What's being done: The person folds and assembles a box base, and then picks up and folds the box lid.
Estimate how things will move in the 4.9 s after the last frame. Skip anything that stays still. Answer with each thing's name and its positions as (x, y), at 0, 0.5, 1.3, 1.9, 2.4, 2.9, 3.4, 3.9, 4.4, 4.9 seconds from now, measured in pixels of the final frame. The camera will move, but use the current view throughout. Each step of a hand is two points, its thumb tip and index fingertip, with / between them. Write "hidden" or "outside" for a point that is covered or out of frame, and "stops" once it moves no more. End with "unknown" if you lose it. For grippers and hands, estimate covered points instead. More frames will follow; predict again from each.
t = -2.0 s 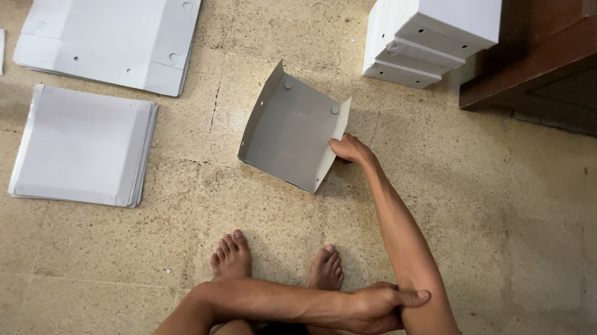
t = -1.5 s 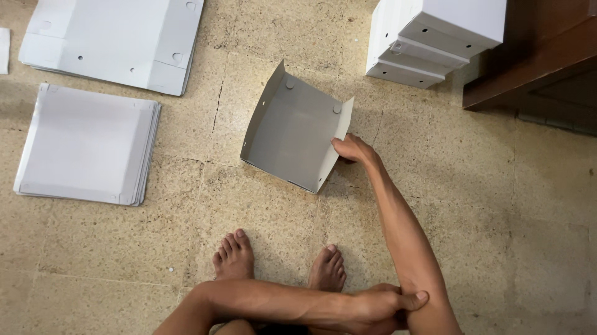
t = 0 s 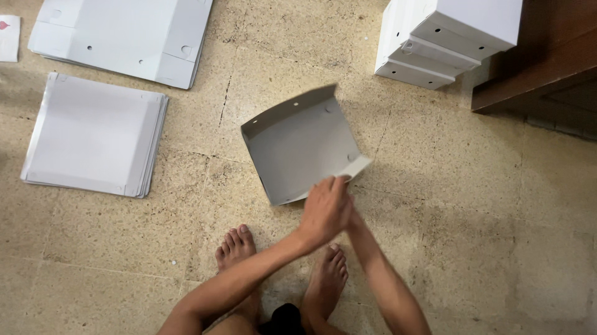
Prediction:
grey and white cardboard box base: (300, 149) (294, 156) (286, 157) (281, 158) (277, 157) (277, 154) (277, 154) (274, 154) (270, 156) (268, 156)
left hand: (348, 200)/(348, 184) (324, 204)/(325, 200) (311, 189)/(307, 196) (310, 196)/(303, 206) (302, 202)/(302, 200) (301, 198)/(302, 198) (302, 198)/(303, 198) (303, 195)/(302, 192) (302, 196)/(304, 192) (303, 202)/(301, 202)
right hand: (322, 171)/(336, 170) (300, 212)/(317, 196) (341, 204)/(325, 198) (317, 199)/(317, 206) (309, 200)/(308, 207) (305, 200)/(305, 204) (302, 199)/(304, 204) (306, 196)/(303, 198) (309, 196)/(301, 197) (319, 195)/(298, 197)

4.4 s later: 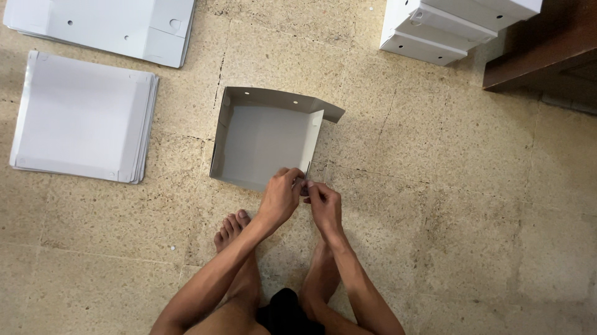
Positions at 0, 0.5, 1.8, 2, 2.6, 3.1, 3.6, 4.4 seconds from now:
grey and white cardboard box base: (266, 140) (265, 140) (292, 173) (295, 176) (288, 176) (281, 176) (278, 176) (270, 183)
left hand: (301, 182)/(303, 178) (302, 188)/(300, 188) (332, 183)/(331, 172) (341, 151)/(366, 134) (332, 132)/(338, 130) (317, 124)/(324, 128) (312, 123)/(318, 128) (318, 147)/(309, 149)
right hand: (308, 182)/(300, 184) (318, 182)/(297, 183) (341, 162)/(346, 160) (345, 160)/(348, 154) (339, 163)/(336, 172) (332, 160)/(328, 169) (329, 163)/(334, 161) (328, 162)/(322, 167)

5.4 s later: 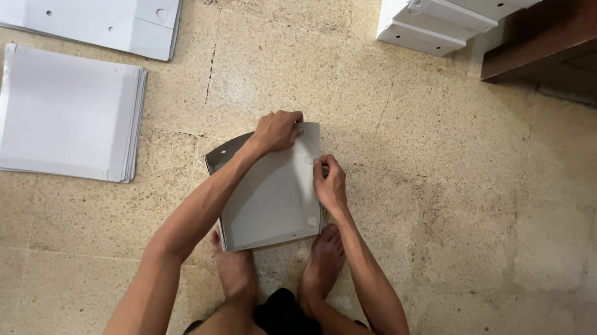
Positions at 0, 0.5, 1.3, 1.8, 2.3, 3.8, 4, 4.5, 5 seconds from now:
grey and white cardboard box base: (266, 188) (267, 192) (260, 201) (259, 203) (257, 205) (261, 195) (260, 193) (263, 199) (256, 181)
left hand: (298, 132)/(300, 126) (296, 128)/(291, 125) (297, 134)/(304, 132) (303, 160)/(309, 163) (300, 158)/(301, 162) (268, 120)/(269, 126) (266, 124)/(266, 130) (283, 163)/(287, 163) (298, 151)/(281, 135)
right hand: (319, 160)/(316, 166) (317, 160)/(314, 166) (294, 175)/(293, 174) (294, 174)/(298, 177) (294, 174)/(310, 169) (305, 164)/(309, 167) (306, 163)/(310, 167) (302, 161)/(299, 161) (311, 153)/(306, 156)

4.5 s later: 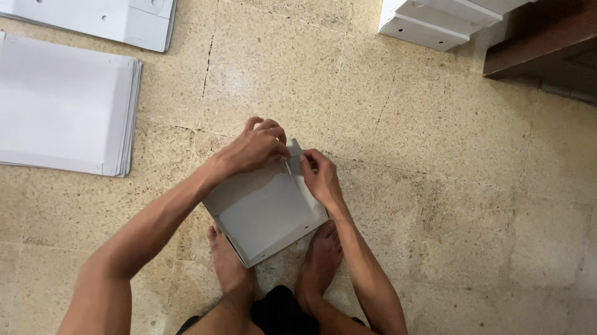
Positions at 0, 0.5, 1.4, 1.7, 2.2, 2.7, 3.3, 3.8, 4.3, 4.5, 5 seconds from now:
grey and white cardboard box base: (261, 195) (254, 177) (257, 175) (258, 174) (257, 175) (256, 174) (255, 174) (255, 175) (254, 172) (268, 163) (275, 147)
left hand: (282, 159)/(286, 159) (297, 147)/(281, 130) (298, 145)/(298, 145) (299, 147)/(300, 148) (304, 150)/(301, 151) (303, 150)/(299, 147) (295, 141)/(297, 144) (302, 140)/(307, 147) (295, 141)/(297, 142) (288, 141)/(287, 131) (237, 101)/(245, 81)
right hand: (301, 157)/(299, 157) (310, 149)/(306, 152) (305, 145)/(304, 150) (303, 148)/(304, 152) (302, 148)/(305, 155) (304, 147)/(299, 152) (305, 152)/(300, 149) (304, 152)/(303, 151) (301, 148)/(301, 153) (311, 146)/(311, 143) (323, 127)/(325, 111)

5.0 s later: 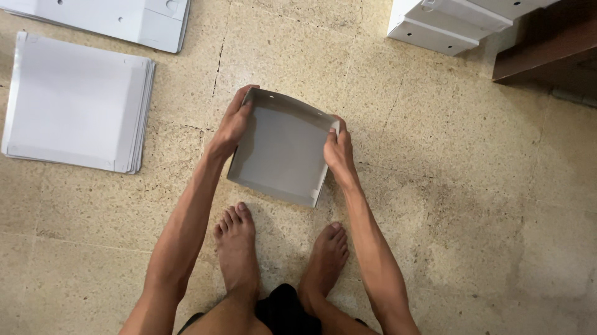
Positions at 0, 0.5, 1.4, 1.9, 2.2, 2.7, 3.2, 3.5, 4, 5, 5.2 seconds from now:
grey and white cardboard box base: (284, 149) (297, 152) (298, 154) (297, 149) (295, 148) (297, 140) (297, 136) (299, 132) (299, 132) (279, 109) (283, 112)
left hand: (248, 103)/(256, 84) (270, 112)/(278, 95) (270, 119)/(272, 104) (274, 108)/(264, 83) (257, 159)/(239, 127) (247, 155)/(253, 121) (273, 185)/(243, 138) (262, 174)/(252, 145) (264, 171)/(252, 143) (255, 159)/(234, 131) (251, 157)/(240, 132)
right hand: (331, 131)/(334, 115) (343, 122)/(344, 114) (331, 129)/(342, 121) (334, 121)/(347, 106) (320, 172)/(345, 152) (333, 181)/(344, 160) (308, 188)/(337, 161) (317, 182)/(334, 163) (319, 178)/(334, 160) (313, 157)/(319, 143) (315, 160)/(315, 156)

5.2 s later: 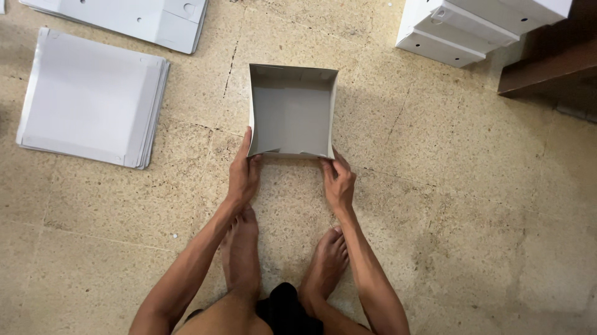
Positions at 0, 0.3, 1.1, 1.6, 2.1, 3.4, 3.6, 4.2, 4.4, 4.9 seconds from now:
left hand: (259, 156)/(249, 130) (259, 156)/(251, 130) (252, 138)/(225, 119) (276, 163)/(255, 130) (262, 154)/(256, 130) (264, 154)/(243, 129) (228, 140)/(204, 118) (160, 93)/(126, 68) (157, 92)/(125, 67) (153, 92)/(137, 55)
right hand: (322, 161)/(321, 157) (321, 161)/(322, 155) (290, 184)/(293, 167) (329, 155)/(351, 129) (328, 162)/(334, 149) (321, 167)/(332, 160) (318, 171)/(336, 159) (324, 181)/(340, 163) stops

